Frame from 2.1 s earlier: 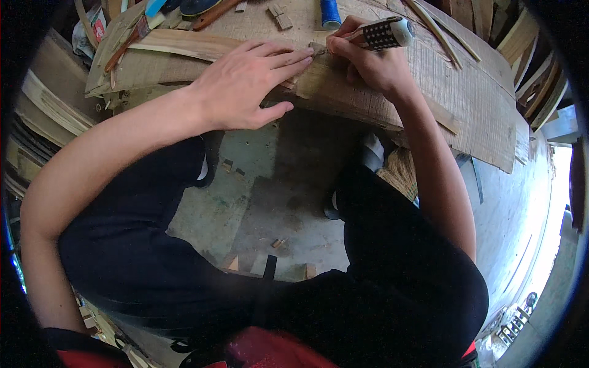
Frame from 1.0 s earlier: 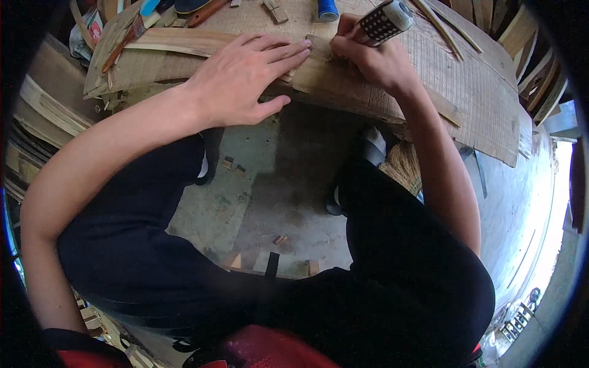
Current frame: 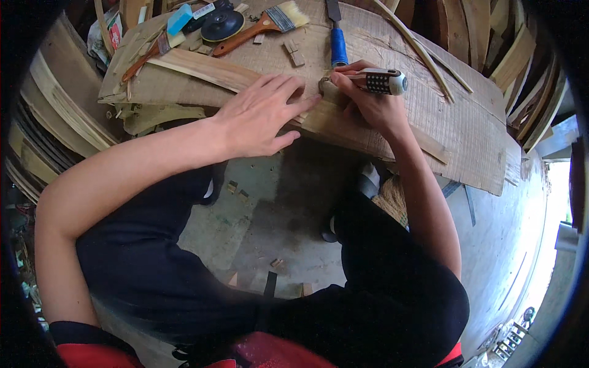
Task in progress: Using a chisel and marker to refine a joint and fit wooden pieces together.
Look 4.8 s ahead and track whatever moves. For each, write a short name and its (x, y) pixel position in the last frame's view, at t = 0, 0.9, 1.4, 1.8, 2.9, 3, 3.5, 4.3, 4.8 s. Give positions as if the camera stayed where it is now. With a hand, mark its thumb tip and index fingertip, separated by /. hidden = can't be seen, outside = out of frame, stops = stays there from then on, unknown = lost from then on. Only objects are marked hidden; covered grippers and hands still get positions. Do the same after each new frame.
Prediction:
marker with black-and-white dotted label: (375, 82) (374, 86) (377, 85) (377, 87) (478, 108) (487, 126) (461, 113) (359, 43) (359, 43)
left hand: (294, 132)/(316, 98) (292, 128)/(319, 96) (291, 124)/(316, 94) (291, 126)/(316, 94) (284, 129)/(299, 89) (272, 110)/(274, 74) (282, 105)/(286, 78) (251, 119)/(251, 86) (216, 121)/(220, 91)
right hand: (335, 78)/(337, 78) (335, 82)/(339, 79) (334, 82)/(340, 80) (336, 82)/(344, 86) (455, 87)/(437, 80) (464, 103)/(448, 98) (432, 112)/(440, 91) (391, 67)/(377, 45) (353, 120)/(347, 91)

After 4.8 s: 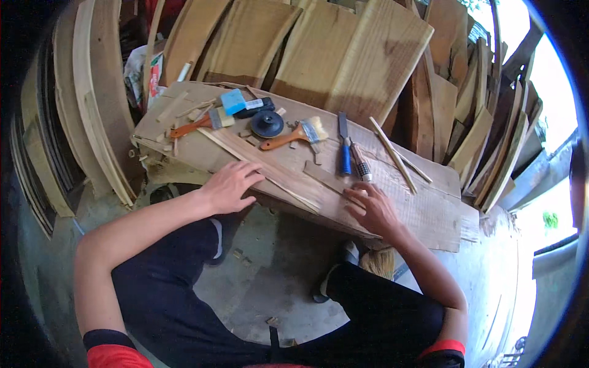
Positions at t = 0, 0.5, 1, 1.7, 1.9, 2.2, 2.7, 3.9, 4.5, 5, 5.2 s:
flat brown wooden strip: (339, 186) (347, 197) (364, 203) (415, 165) (411, 168) (441, 163) (421, 142) (427, 160) (326, 197) (372, 207) (375, 200)
long pale wooden slat: (262, 166) (262, 166) (262, 166) (262, 166) (262, 166) (262, 166) (262, 166) (262, 166) (288, 191) (314, 193) (314, 193)
long thin wooden stick: (394, 155) (394, 155) (394, 155) (394, 155) (394, 155) (394, 155) (394, 155) (412, 137) hidden hidden hidden
short thin wooden stick: (413, 167) (413, 167) (413, 167) (406, 163) (404, 161) (435, 162) (433, 141) hidden hidden hidden hidden
paintbrush with reddish-orange handle: (204, 121) (204, 121) (204, 121) (204, 121) (204, 121) (204, 121) (204, 121) (204, 121) (204, 121) (208, 142) (205, 141)
left hand: (254, 198)/(261, 176) (262, 193)/(261, 178) (258, 192)/(262, 173) (259, 192)/(262, 171) (258, 191)/(260, 171) (259, 191)/(263, 170) (259, 191)/(262, 170) (260, 190)/(262, 170) (271, 198)/(281, 180) (221, 165)/(226, 148) (243, 173)/(248, 153)
right hand: (350, 210)/(348, 190) (342, 230)/(348, 197) (366, 216)/(366, 201) (417, 170)/(417, 164) (415, 173)/(414, 169) (436, 164)/(436, 159) (421, 148)/(421, 146) (429, 137)/(412, 135) (327, 213)/(335, 189) (371, 220)/(373, 201) (373, 212)/(377, 196)

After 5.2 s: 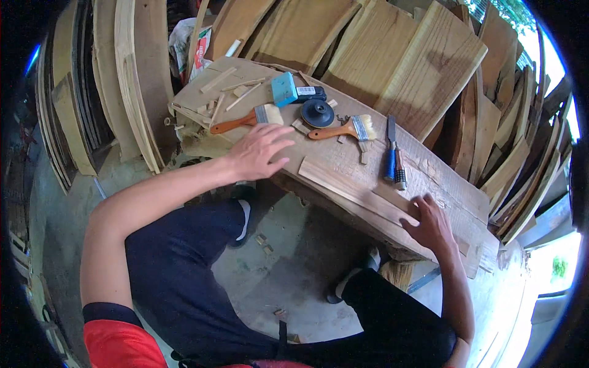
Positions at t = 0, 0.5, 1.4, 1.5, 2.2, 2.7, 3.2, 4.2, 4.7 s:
flat brown wooden strip: (410, 210) (396, 209) (366, 208) (365, 205) (360, 175) (362, 178) (365, 179) (429, 127) (420, 212)
long pale wooden slat: (354, 193) (372, 173) (309, 119) (320, 110) (318, 76) (337, 72) (352, 92) (347, 176) (313, 199)
left hand: (285, 159)/(292, 140) (334, 188)/(334, 184) (294, 162)/(291, 162) (296, 160)/(293, 160) (324, 133)/(316, 118) (326, 131)/(325, 116) (336, 141)/(336, 133) (376, 115)/(383, 103) (388, 162)/(384, 147)
right hand: (406, 222)/(413, 207) (382, 189)/(383, 177) (372, 227)/(372, 198) (371, 225)/(374, 196) (374, 218)/(386, 187) (378, 218)/(387, 186) (378, 218)/(390, 187) (459, 146)/(476, 113) (386, 170)/(388, 189)

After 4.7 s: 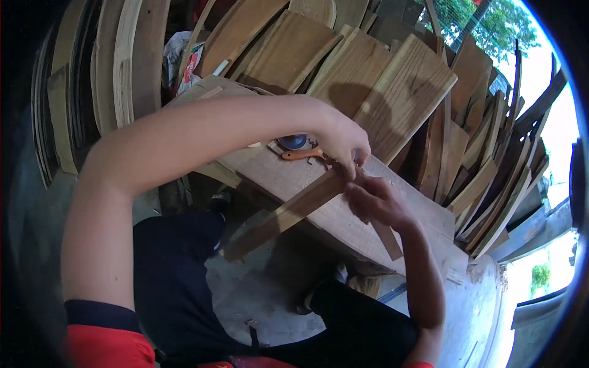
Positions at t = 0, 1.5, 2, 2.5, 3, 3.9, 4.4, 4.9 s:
flat brown wooden strip: (380, 224) (328, 210) (325, 220) (328, 213) stops
long pale wooden slat: (285, 214) (267, 226) stops
blue-handled chisel: (365, 171) (365, 171) (366, 166) (404, 184) (366, 174) (412, 208) (386, 209) (386, 213)
left hand: (352, 181)/(350, 169) (305, 206)/(310, 191) (303, 217)/(302, 202) (299, 197)/(303, 181) (244, 219)/(251, 211) (327, 212)/(339, 195) (344, 193)/(350, 183) (347, 196)/(351, 188)
right hand: (351, 188)/(352, 204) (329, 197)/(335, 191) (383, 179)/(387, 181) (434, 170)/(433, 154) (405, 184)/(405, 163) (370, 203)/(375, 180) (417, 243)/(426, 226) (362, 352)/(374, 344)

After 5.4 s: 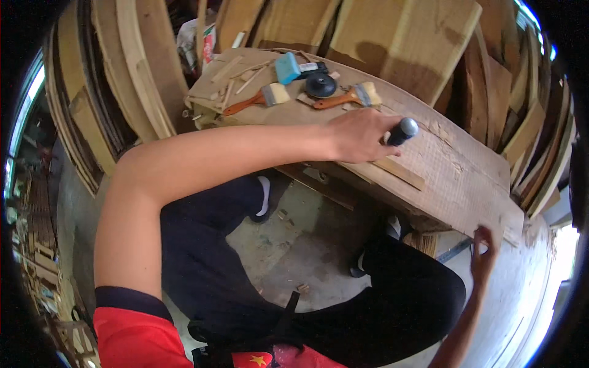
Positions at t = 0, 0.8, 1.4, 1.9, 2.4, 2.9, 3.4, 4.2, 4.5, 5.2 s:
blue-handled chisel: (399, 135) (386, 154) (345, 125) (385, 129) (399, 132) (390, 118) (403, 141) (408, 141) (403, 139) (409, 133)
thick curved wooden block: (178, 88) (178, 88) (178, 88) (195, 79) (187, 79) (210, 36) (349, 57) (496, 117) (496, 128) (479, 147)
left hand: (402, 154)/(393, 137) (376, 165)/(382, 146) (348, 135)/(335, 132) (189, 87)/(186, 82) (180, 86)/(174, 86) (172, 45)/(180, 44) (299, 57)/(305, 61) (452, 92)/(446, 69) (448, 116)/(445, 86) (442, 146)/(442, 115)
right hand: (476, 238)/(478, 230) (333, 225)/(331, 218) (358, 149)/(367, 139) (374, 137)/(374, 132) (385, 133)/(386, 131) (374, 133)/(381, 136) (382, 153)/(390, 157) (383, 146)/(391, 153) (377, 146)/(391, 138) (457, 161)/(460, 143)

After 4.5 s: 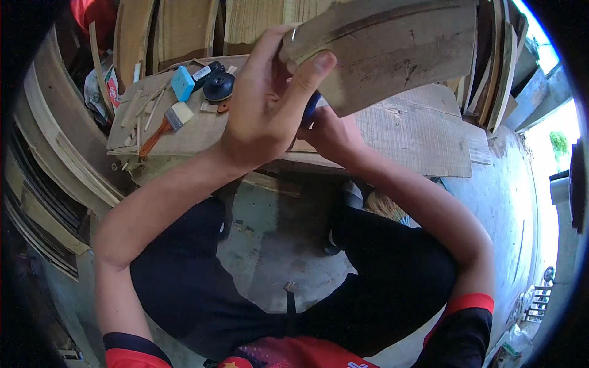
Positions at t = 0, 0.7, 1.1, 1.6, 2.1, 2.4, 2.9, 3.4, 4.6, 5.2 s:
blue-handled chisel: (309, 110) (293, 108) (292, 103) (308, 100) (291, 105) (292, 105) (309, 108) (302, 107) (311, 103) (307, 106)
thick curved wooden block: (387, 53) (367, 89) (381, 94) (347, 134) (361, 134) (361, 131) (438, 72) (418, 45) (439, 44) (404, 55)
left hand: (328, 67)/(319, 35) (340, 106)/(331, 69) (328, 108)/(326, 71) (327, 117)/(328, 91) (308, 120)/(306, 115) (310, 118)/(306, 114) (320, 125)/(314, 113) (312, 122)/(311, 115) (326, 127)/(322, 115) (323, 120)/(313, 112)
right hand: (285, 129)/(300, 112) (383, 107)/(381, 87) (409, 123)/(412, 86) (378, 157)/(374, 122) (378, 150)/(378, 123) (379, 144)/(379, 120) (450, 117)/(458, 109) (414, 135)/(422, 111) (449, 141)/(444, 118) (443, 123)/(453, 101)

